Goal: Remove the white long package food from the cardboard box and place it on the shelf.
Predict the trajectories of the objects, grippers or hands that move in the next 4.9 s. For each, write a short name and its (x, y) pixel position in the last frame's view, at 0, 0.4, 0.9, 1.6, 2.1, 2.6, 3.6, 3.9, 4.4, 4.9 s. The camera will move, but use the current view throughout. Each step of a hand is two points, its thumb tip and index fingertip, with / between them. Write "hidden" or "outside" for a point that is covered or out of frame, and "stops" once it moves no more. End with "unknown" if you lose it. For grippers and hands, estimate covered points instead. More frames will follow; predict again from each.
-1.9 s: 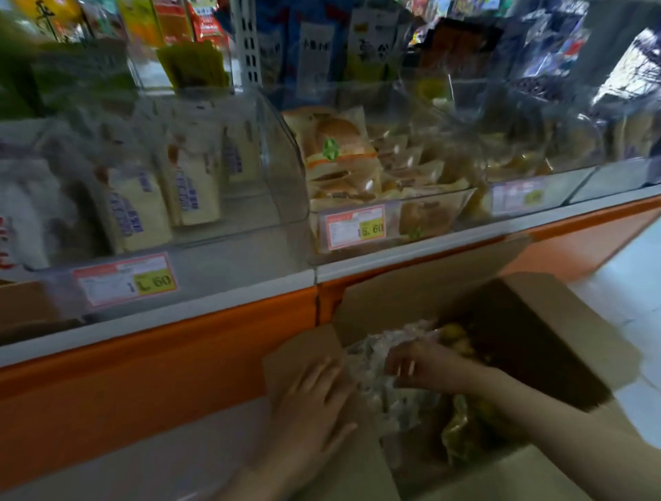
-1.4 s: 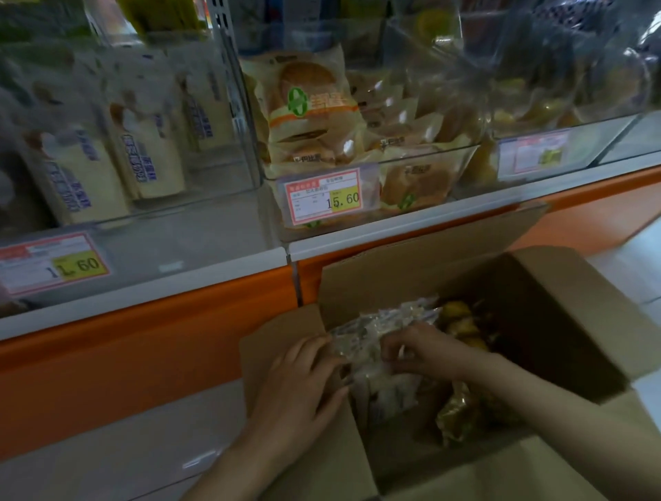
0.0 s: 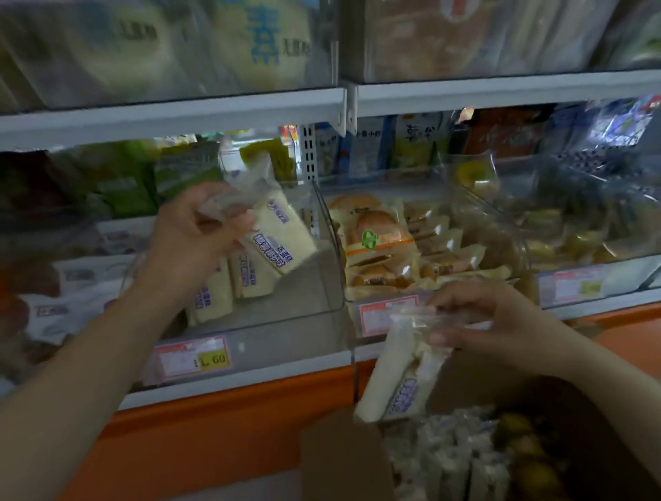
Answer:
white long cake packet: (271, 225) (292, 221) (296, 232) (273, 232) hidden hidden hidden hidden hidden hidden
white long cake packet: (403, 370) (353, 319) (344, 327) (317, 280) (289, 231) (298, 254) (292, 260) stops
white long cake packet: hidden hidden hidden hidden hidden hidden hidden (432, 459) (428, 434) (315, 401)
white long cake packet: hidden hidden hidden hidden hidden hidden hidden hidden (452, 465) (435, 419)
left hand: (254, 217)/(240, 192) (292, 209)/(277, 195) (295, 226)/(294, 207) (291, 187)/(306, 192) (286, 225)/(276, 206) (297, 240)/(288, 221) (386, 490)/(388, 447) (447, 480)/(437, 437) (434, 430)/(422, 414) (302, 392)/(292, 351)
right hand: (433, 336)/(422, 325) (365, 282)/(360, 272) (355, 290)/(351, 278) (334, 239)/(331, 231) (313, 267)/(315, 222) (317, 269)/(317, 228) (418, 492)/(410, 474) (438, 456)/(439, 455) (450, 467)/(443, 442) (453, 384)/(460, 375)

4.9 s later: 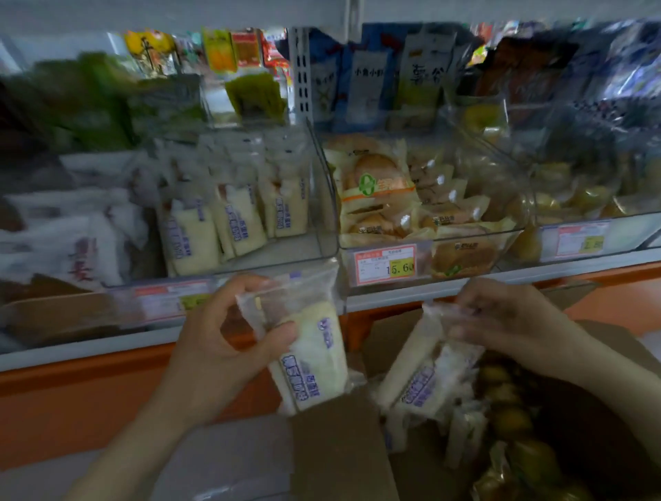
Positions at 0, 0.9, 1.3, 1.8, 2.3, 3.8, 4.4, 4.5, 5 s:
white long cake packet: (305, 346) (15, 333) (18, 324) (29, 300) (177, 167) (239, 224) stops
white long cake packet: (426, 367) (209, 242) (207, 243) (202, 243) stops
white long cake packet: hidden hidden hidden hidden hidden hidden (453, 390) (456, 395) (444, 349)
white long cake packet: hidden hidden hidden hidden hidden (462, 430) (479, 422) (479, 422) (497, 382)
left hand: (292, 335)/(282, 295) outside outside outside (98, 162)/(85, 117) (404, 400)/(403, 393) (463, 395)/(458, 380) (460, 393)/(459, 388) (451, 337)/(452, 339)
right hand: (448, 333)/(457, 323) (184, 224)/(190, 209) (180, 221)/(184, 208) (168, 195)/(161, 162) (176, 156)/(190, 103) (467, 416)/(462, 405) (498, 412)/(499, 403) (499, 412)/(499, 403) (528, 362)/(522, 347)

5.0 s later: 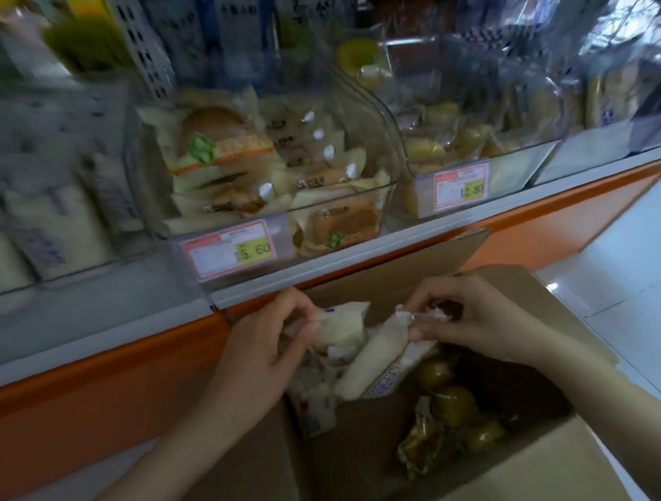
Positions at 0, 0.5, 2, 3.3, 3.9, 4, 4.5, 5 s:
white long cake packet: (333, 331) outside outside outside stops
white long cake packet: (387, 356) outside (118, 209) stops
white long cake packet: hidden hidden hidden (330, 374) (299, 362) (291, 360) (19, 366) outside
white long cake packet: hidden hidden hidden hidden (351, 372) (349, 378) (172, 328) outside
left hand: (322, 322)/(321, 326) outside outside (323, 380)/(320, 362) (286, 370)/(280, 350) (272, 372)/(266, 349) outside outside
right hand: (409, 333)/(405, 316) outside outside (347, 336)/(341, 341) (345, 377)/(339, 356) (345, 370)/(338, 360) (180, 240)/(169, 222) outside

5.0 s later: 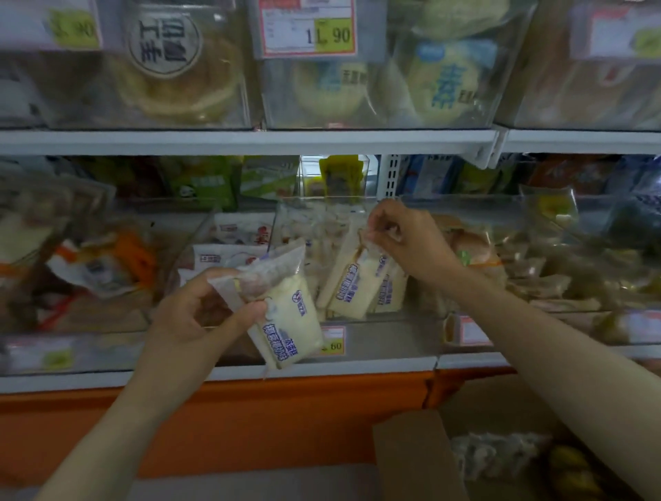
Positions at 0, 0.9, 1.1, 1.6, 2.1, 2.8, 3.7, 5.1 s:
white long cake packet: (277, 310) (394, 245) (400, 272) (398, 294) (393, 295) (393, 295) hidden hidden
white long cake packet: (356, 274) (358, 306) (358, 306) (358, 306) (358, 306) (358, 306) hidden hidden
white long cake packet: hidden hidden hidden hidden (491, 456) (491, 456) (368, 269) (358, 316)
white long cake packet: hidden hidden hidden hidden hidden hidden (440, 280) (412, 305)
left hand: (260, 310)/(262, 286) (387, 232)/(376, 207) (402, 255)/(390, 237) (411, 275)/(403, 231) (464, 490)/(472, 446) (472, 457)/(473, 438) (366, 264)/(354, 227) (455, 378)/(462, 357)
right hand: (370, 235)/(371, 230) (424, 238)/(419, 205) (424, 303)/(433, 239) (436, 309)/(448, 242) (484, 457)/(470, 429) (486, 454)/(482, 448) (491, 248)/(492, 244) (484, 313)/(479, 310)

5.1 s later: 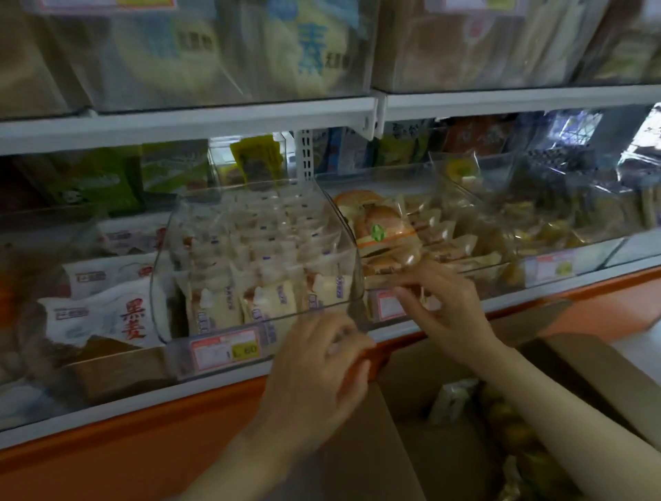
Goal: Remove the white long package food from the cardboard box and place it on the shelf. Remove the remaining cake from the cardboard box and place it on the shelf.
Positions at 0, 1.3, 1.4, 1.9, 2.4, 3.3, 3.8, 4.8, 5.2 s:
white long cake packet: (452, 401) (375, 371) (319, 336) (242, 284) (250, 297) hidden hidden hidden (199, 308)
brown bun in orange-striped wrapper: (513, 480) (513, 480) (513, 480) (513, 480) (513, 480) (513, 480) (520, 485) (503, 431) (502, 415)
yellow cake in clear wrapper: hidden hidden hidden hidden hidden (505, 413) (505, 413) (505, 410) (554, 402)
left hand: (368, 359)/(373, 336) (395, 391)/(378, 342) (330, 350)/(314, 322) (216, 287)/(170, 213) (218, 311)/(217, 276) (451, 480)/(412, 444) (474, 456)/(432, 429) (476, 419)/(471, 416) (470, 399)/(464, 381)
right hand: (393, 287)/(390, 284) (374, 345)/(363, 326) (345, 288)/(323, 275) (238, 302)/(241, 244) (243, 302)/(238, 262) (521, 475)/(503, 466) (507, 467)/(498, 466) (521, 422)/(497, 413) (576, 394)/(547, 372)

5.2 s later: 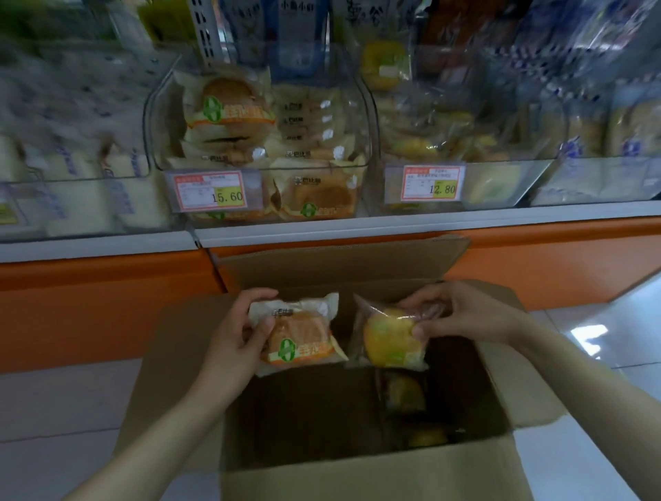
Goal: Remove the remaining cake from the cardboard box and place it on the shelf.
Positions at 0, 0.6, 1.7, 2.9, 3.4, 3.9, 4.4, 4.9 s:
brown bun in orange-striped wrapper: (297, 334) (193, 121) (219, 130) stops
yellow cake in clear wrapper: (393, 337) (354, 212) (407, 77) stops
yellow cake in clear wrapper: (405, 395) (405, 395) (405, 395) (405, 395) (416, 394) (423, 357) (445, 320) (498, 263)
yellow cake in clear wrapper: (398, 361) (398, 361) (398, 361) (398, 361) (398, 361) (394, 359) (389, 356) (412, 308)
left hand: (275, 313)/(280, 295) (144, 72)/(150, 51) (397, 170)/(389, 121) (390, 373)/(392, 364) (386, 379)/(396, 372) (390, 332)/(391, 337) (375, 346)/(380, 342) (390, 284)/(388, 292)
right hand: (410, 331)/(396, 306) (387, 192)/(375, 168) (429, 57)/(435, 42) (460, 340)/(443, 306) (451, 332)/(439, 311) (426, 358)/(418, 329) (459, 325)/(446, 295) (517, 275)/(512, 239)

